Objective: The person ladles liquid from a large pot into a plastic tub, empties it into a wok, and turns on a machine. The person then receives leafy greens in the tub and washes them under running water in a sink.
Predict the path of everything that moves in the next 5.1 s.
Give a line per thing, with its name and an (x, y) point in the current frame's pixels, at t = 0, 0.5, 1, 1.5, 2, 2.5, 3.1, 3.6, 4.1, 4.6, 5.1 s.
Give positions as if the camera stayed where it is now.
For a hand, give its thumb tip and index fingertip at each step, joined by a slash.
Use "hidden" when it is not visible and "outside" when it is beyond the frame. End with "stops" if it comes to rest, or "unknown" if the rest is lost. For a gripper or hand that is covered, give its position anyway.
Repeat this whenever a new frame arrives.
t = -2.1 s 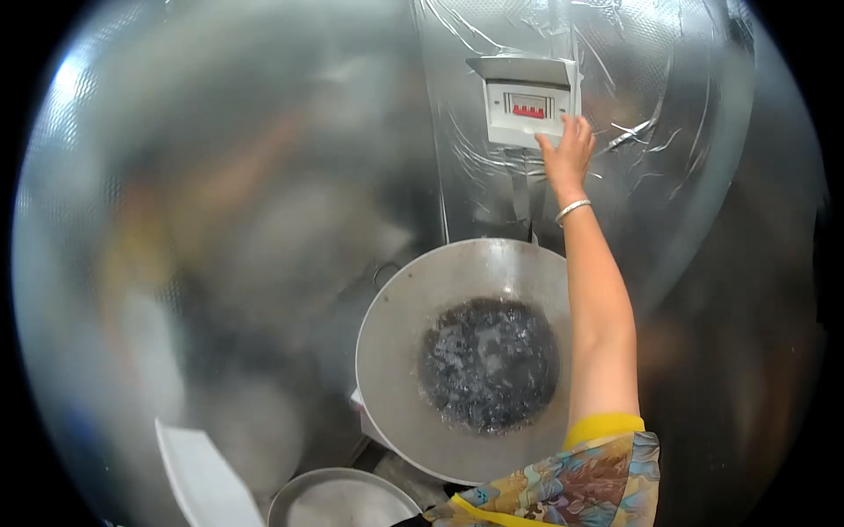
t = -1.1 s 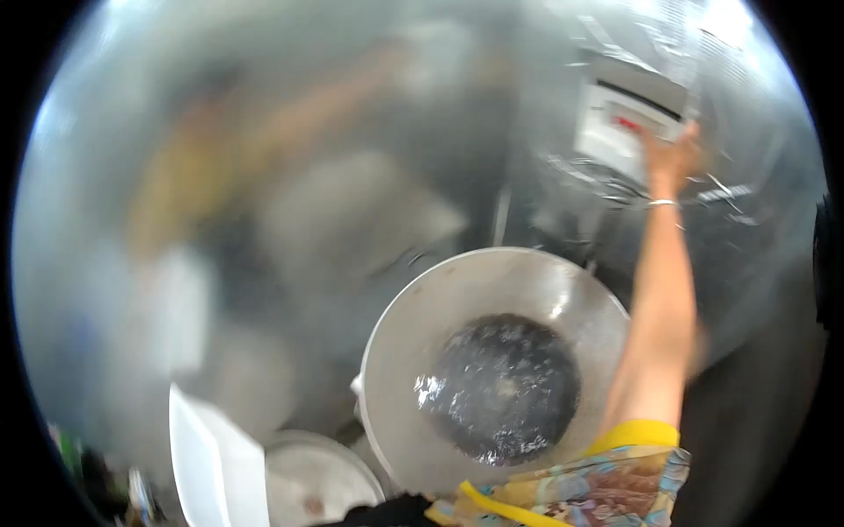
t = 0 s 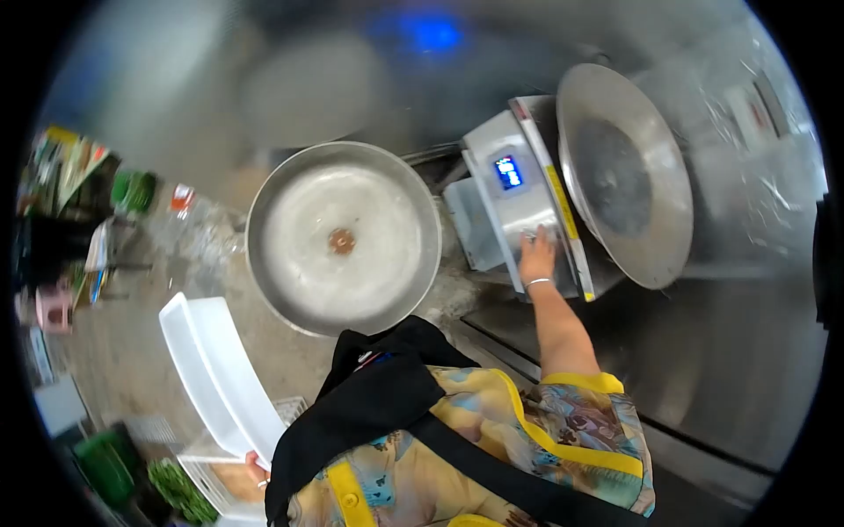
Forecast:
white plastic tub: (224, 375) (262, 450) (290, 456) (241, 446) (262, 479) (281, 488) (227, 507) (239, 510) (232, 500) (206, 502) (159, 495)
left hand: (254, 452)/(255, 441) (312, 500)/(306, 491) (336, 500)/(338, 495) (276, 480)/(278, 474) outside/(308, 521) outside/(328, 516) (271, 523)/(269, 523) (262, 506)/(271, 509) (249, 494)/(251, 492) (197, 483)/(200, 481) (134, 458)/(135, 455)
right hand: (527, 254)/(525, 237) (528, 252)/(525, 238) (535, 278)/(535, 270) (484, 323)/(488, 323) (381, 308)/(379, 315) (375, 313)/(367, 319) (259, 317)/(264, 324) (168, 332)/(178, 337) (127, 347)/(137, 348) (125, 343)/(134, 337) (130, 347)/(137, 345)

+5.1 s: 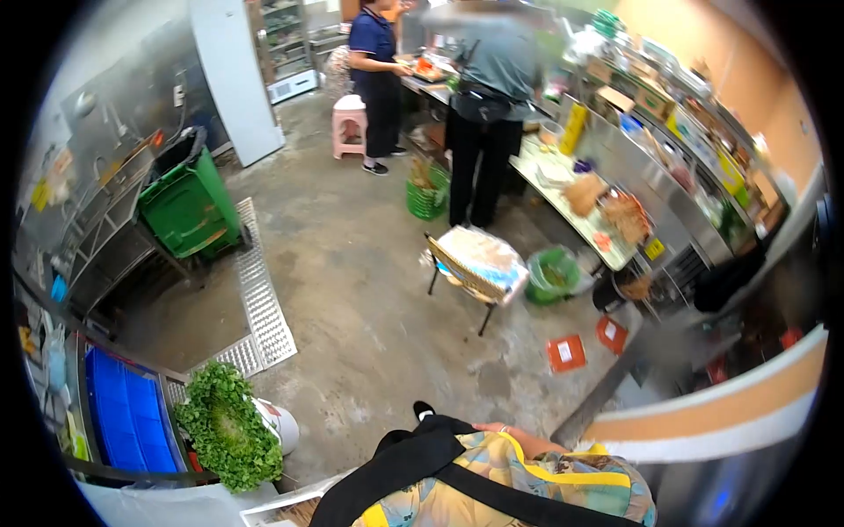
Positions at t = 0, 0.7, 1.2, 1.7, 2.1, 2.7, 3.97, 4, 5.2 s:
white plastic tub: (283, 522) (246, 413) (230, 225) (255, 162) (294, 121) (340, 103) (369, 86) (369, 86) (393, 78)
left hand: (306, 459)/(305, 449) (262, 393)/(260, 388) (230, 263)/(227, 264) (242, 181)/(234, 186) (262, 138)/(269, 141) (312, 107)/(320, 113) (339, 94)/(349, 99) (339, 94)/(349, 99) (371, 84)/(376, 89)
right hand: (471, 427)/(476, 436) (413, 310)/(416, 313) (294, 196)/(301, 209) (282, 165)/(281, 172) (307, 129)/(309, 133) (333, 120)/(338, 125) (365, 94)/(371, 99) (365, 95)/(371, 100) (364, 108)/(366, 113)

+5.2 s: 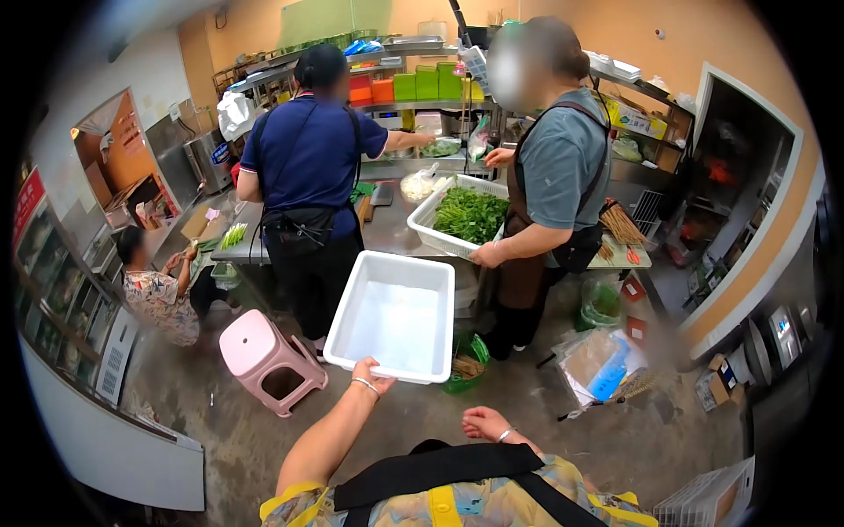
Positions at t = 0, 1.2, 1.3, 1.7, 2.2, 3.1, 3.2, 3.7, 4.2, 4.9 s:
white plastic tub: (392, 315) (367, 306) (366, 306) (362, 307) (361, 301) (368, 310) (369, 312) (384, 305) (375, 308) (377, 306)
bunch of lettuce leaves: (442, 148) (442, 148) (442, 148) (442, 148) (442, 148) (442, 148) (442, 148) (442, 148) (391, 317) (383, 313)
left hand: (376, 361)/(383, 357) (358, 348)/(366, 343) (358, 345)/(365, 340) (356, 344)/(363, 339) (356, 336)/(362, 334) (358, 350)/(365, 349) (359, 351)/(365, 351) (357, 349)/(367, 344) (355, 353)/(363, 352) (354, 355)/(364, 353)
right hand: (464, 415)/(464, 414) (484, 448)/(485, 444) (486, 449)/(486, 445) (486, 446)/(486, 443) (486, 442)/(487, 439) (488, 441)/(489, 438) (488, 441)/(487, 438) (480, 447)/(483, 443) stops

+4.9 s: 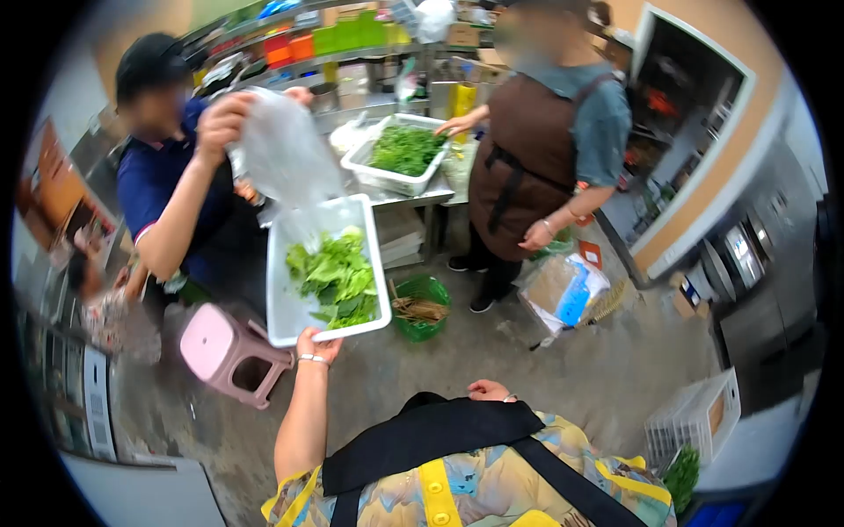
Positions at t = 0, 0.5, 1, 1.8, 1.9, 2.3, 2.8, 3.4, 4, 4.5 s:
white plastic tub: (327, 270) (352, 271) (438, 306) (675, 350) (663, 354) (667, 346) (641, 348) (631, 359) (619, 381) (610, 367)
bunch of lettuce leaves: (335, 277) (497, 313) (639, 315) (805, 334) (779, 334) (711, 307) (684, 333) (650, 349) (629, 361) (620, 343)
left hand: (316, 328)/(325, 323) (344, 344)/(341, 334) (395, 380)/(405, 367) (651, 347)/(651, 348) (637, 336)/(637, 340) (623, 300)/(625, 307) (611, 349)/(614, 349) (594, 350)/(600, 351) (596, 347)/(601, 357) (611, 305)/(610, 329)
right hand: (467, 394)/(467, 389) (514, 460)/(516, 462) (541, 490)/(541, 493) (657, 391)/(654, 387) (644, 394)/(643, 391) (646, 389)/(651, 387) (652, 390)/(663, 388) (613, 367)/(615, 362) (576, 375)/(591, 373) (576, 321)/(595, 333)

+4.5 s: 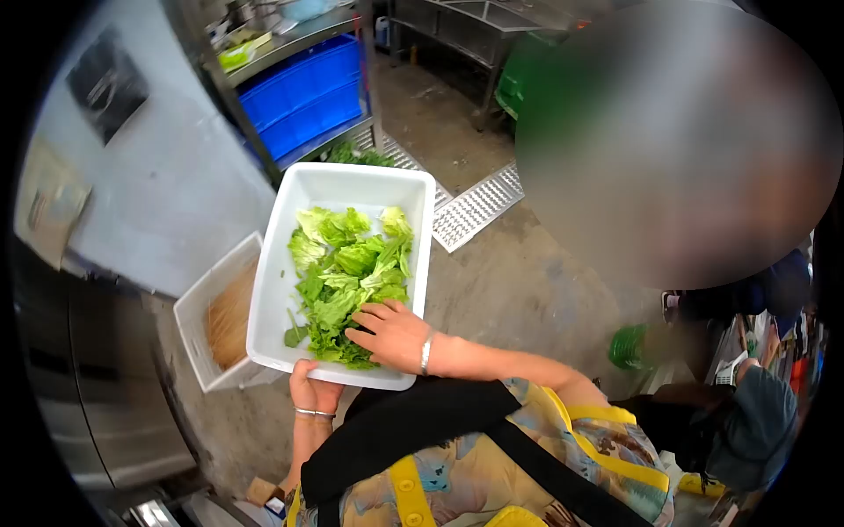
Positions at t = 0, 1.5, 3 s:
white plastic tub: (343, 274) outside (467, 1)
bunch of lettuce leaves: (348, 281) outside (460, 1)
left hand: (318, 361)/(323, 329) outside outside
right hand: (381, 354)/(358, 328) outside (446, 3)/(455, 3)

